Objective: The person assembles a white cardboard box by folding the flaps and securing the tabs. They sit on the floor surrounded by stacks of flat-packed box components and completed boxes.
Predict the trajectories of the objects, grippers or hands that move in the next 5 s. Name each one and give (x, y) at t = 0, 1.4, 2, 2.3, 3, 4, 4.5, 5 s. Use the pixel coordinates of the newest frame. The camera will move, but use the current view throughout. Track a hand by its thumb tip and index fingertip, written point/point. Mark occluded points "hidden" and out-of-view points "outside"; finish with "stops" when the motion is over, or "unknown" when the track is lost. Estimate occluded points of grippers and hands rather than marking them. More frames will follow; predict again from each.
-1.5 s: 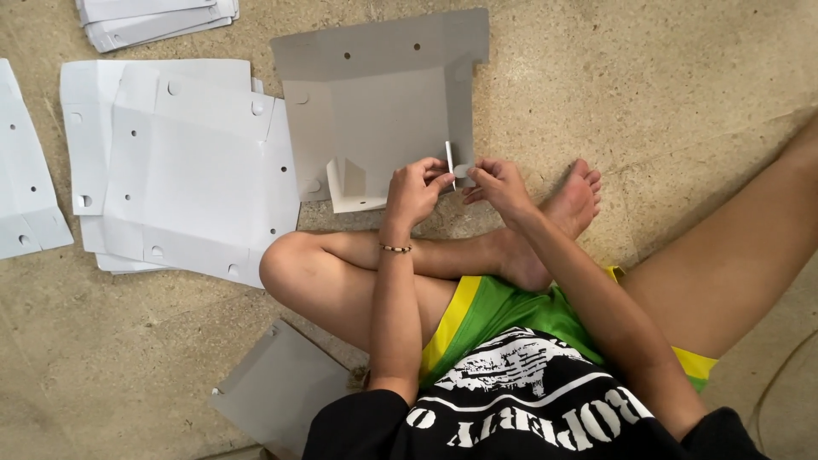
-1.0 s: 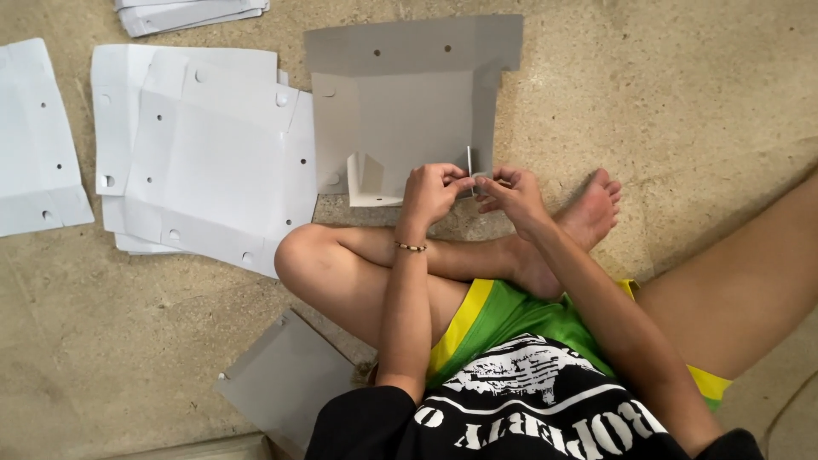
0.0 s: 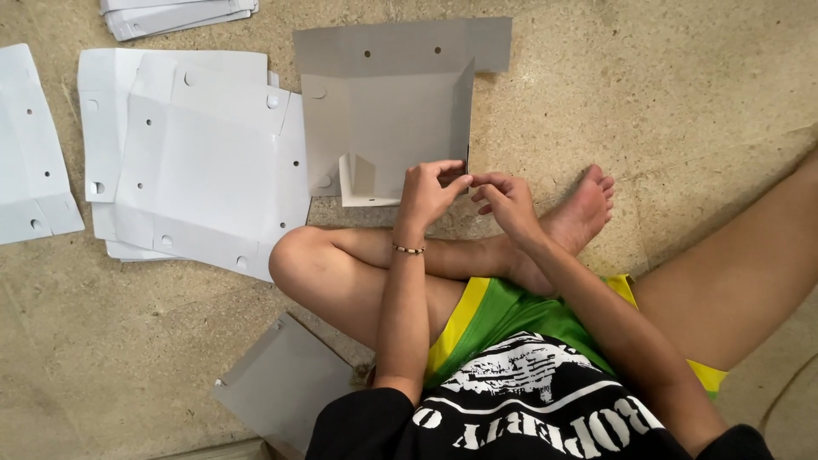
white cardboard box with gray interior: (401, 121) (395, 131) (453, 116) (456, 106) (476, 100) (485, 97) (472, 93) (471, 115)
left hand: (471, 176)/(462, 164) (473, 176)/(468, 176) (393, 173)/(358, 154) (394, 176)/(373, 153) (424, 183)/(394, 153) (541, 156)/(543, 145) (514, 143)/(520, 133) (525, 167)/(522, 158)
right hand: (482, 192)/(469, 179) (446, 130)/(447, 86) (535, 147)/(543, 112) (447, 209)/(416, 200) (474, 193)/(488, 154) (564, 157)/(611, 118) (550, 178)/(555, 173) (543, 169)/(551, 163)

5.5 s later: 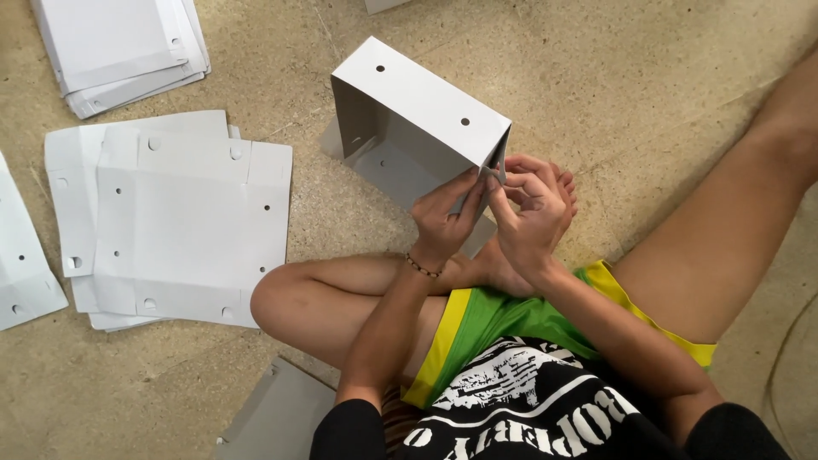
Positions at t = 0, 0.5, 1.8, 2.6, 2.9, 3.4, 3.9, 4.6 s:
white cardboard box with gray interior: (415, 138) (411, 125) (415, 121) (415, 131) (413, 133) (419, 133) (418, 133) (406, 150)
left hand: (481, 184)/(478, 175) (479, 175)/(480, 155) (467, 167)/(477, 151) (477, 170)/(484, 153) (479, 170)/(483, 154) (481, 175)/(489, 157) (477, 177)/(486, 157) (466, 193)/(472, 199)
right hand: (489, 176)/(496, 172) (491, 177)/(490, 175) (487, 179)/(491, 169) (498, 175)/(508, 166) (491, 173)/(508, 167) (494, 172)/(514, 170) (488, 176)/(509, 169) (486, 208)/(491, 174)

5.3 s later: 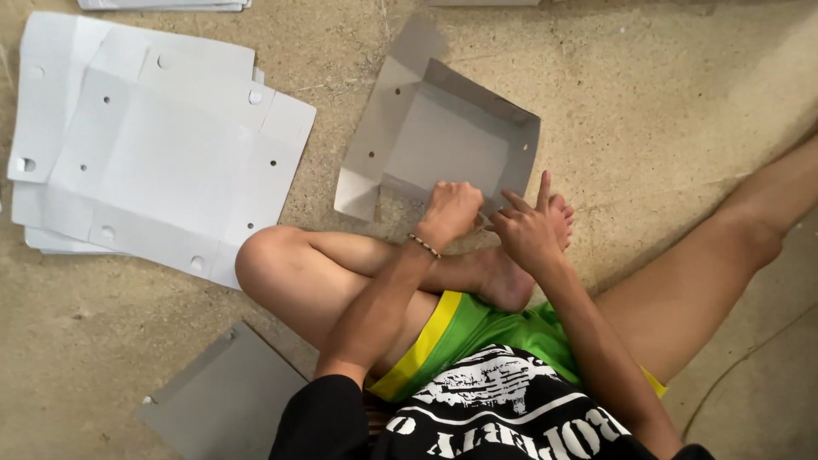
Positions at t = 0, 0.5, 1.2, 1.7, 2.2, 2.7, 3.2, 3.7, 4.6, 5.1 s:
white cardboard box with gray interior: (447, 143) (483, 146) (481, 142) (494, 128) (475, 133) (476, 132) (471, 123) (472, 119) (472, 148) (474, 140)
left hand: (470, 211)/(468, 214) (439, 199)/(434, 201) (407, 153)/(367, 95) (433, 160)/(410, 95) (404, 164)/(395, 171) (398, 174)/(390, 192) (402, 169)/(391, 178) (422, 174)/(416, 169) (391, 200)/(405, 123) (427, 222)/(413, 122)
right hand: (487, 222)/(495, 221) (508, 222)/(505, 209) (489, 215)/(481, 203) (556, 196)/(583, 187) (543, 207)/(549, 198) (505, 199)/(517, 191) (470, 226)/(487, 185) (439, 237)/(458, 197) (532, 183)/(546, 188) (525, 170)/(533, 205)

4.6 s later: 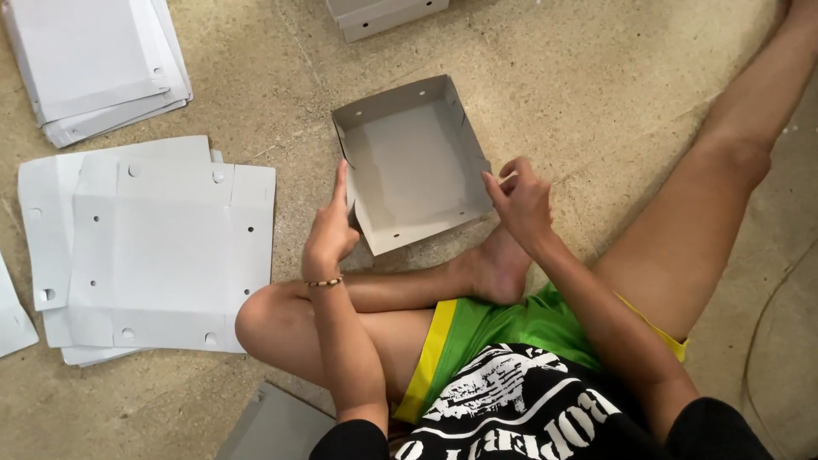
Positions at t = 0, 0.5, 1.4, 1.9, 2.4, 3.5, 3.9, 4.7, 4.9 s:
white cardboard box with gray interior: (413, 164) (411, 155) (419, 144) (413, 168) (414, 159) (395, 151) stops
left hand: (352, 235)/(341, 162) (393, 244)/(348, 159) (388, 215)/(392, 218) (394, 227)/(392, 228) (477, 214)/(458, 189) (443, 187)/(442, 171) (447, 187)/(447, 189) (445, 188)/(443, 199) (447, 191)/(443, 200)
right hand: (483, 176)/(500, 176) (472, 167)/(492, 196) (469, 215)/(462, 208) (468, 226)/(459, 212) (483, 192)/(485, 192) (456, 204)/(456, 203) (452, 207)/(455, 209) (448, 211)/(453, 215) (446, 211)/(451, 214)

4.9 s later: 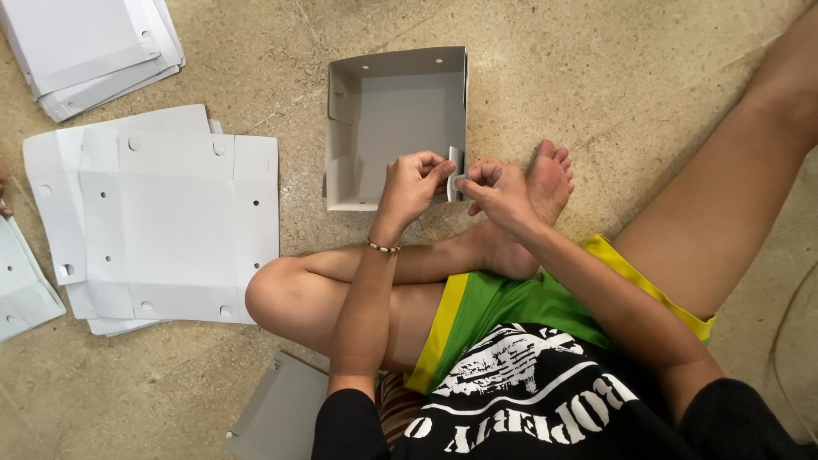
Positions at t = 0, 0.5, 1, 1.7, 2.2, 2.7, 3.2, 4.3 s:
white cardboard box with gray interior: (396, 125) (386, 132) (397, 124) (434, 97) (386, 98) (370, 130) (379, 137) (381, 138)
left hand: (457, 163)/(454, 172) (457, 156)/(450, 166) (457, 168)/(451, 169) (463, 200)/(452, 166) (451, 158)/(445, 166) (440, 141)/(440, 135) (453, 162)/(448, 137) (468, 171)/(462, 141)
right hand: (457, 184)/(462, 188) (458, 179)/(458, 178) (459, 193)/(449, 181) (527, 106)/(540, 90) (467, 165)/(479, 148) (448, 159)/(451, 147) (459, 150)/(457, 148) (476, 167)/(471, 153)

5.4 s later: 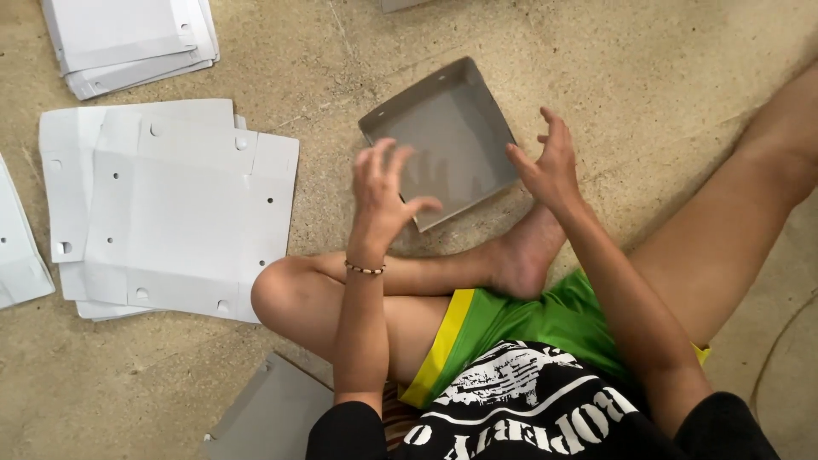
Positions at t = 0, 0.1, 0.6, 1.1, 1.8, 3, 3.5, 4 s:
white cardboard box with gray interior: (442, 143) (442, 145) (443, 154) (437, 151) (502, 57) stops
small flat white cardboard sheet: (125, 31) (125, 31) (125, 31) (125, 31) (125, 31) (125, 31) outside outside
left hand: (439, 213)/(412, 159) (424, 186)/(369, 137) (404, 187)/(372, 159) (382, 145)/(370, 126) (322, 180)/(291, 179) (286, 184)/(265, 186) (282, 176)/(266, 179) (266, 145)/(246, 146)
right hand: (509, 148)/(544, 111) (504, 155)/(531, 120) (499, 179)/(512, 163) (484, 137)/(485, 141) (564, 98)/(606, 87) (167, 51)/(152, 23) unknown

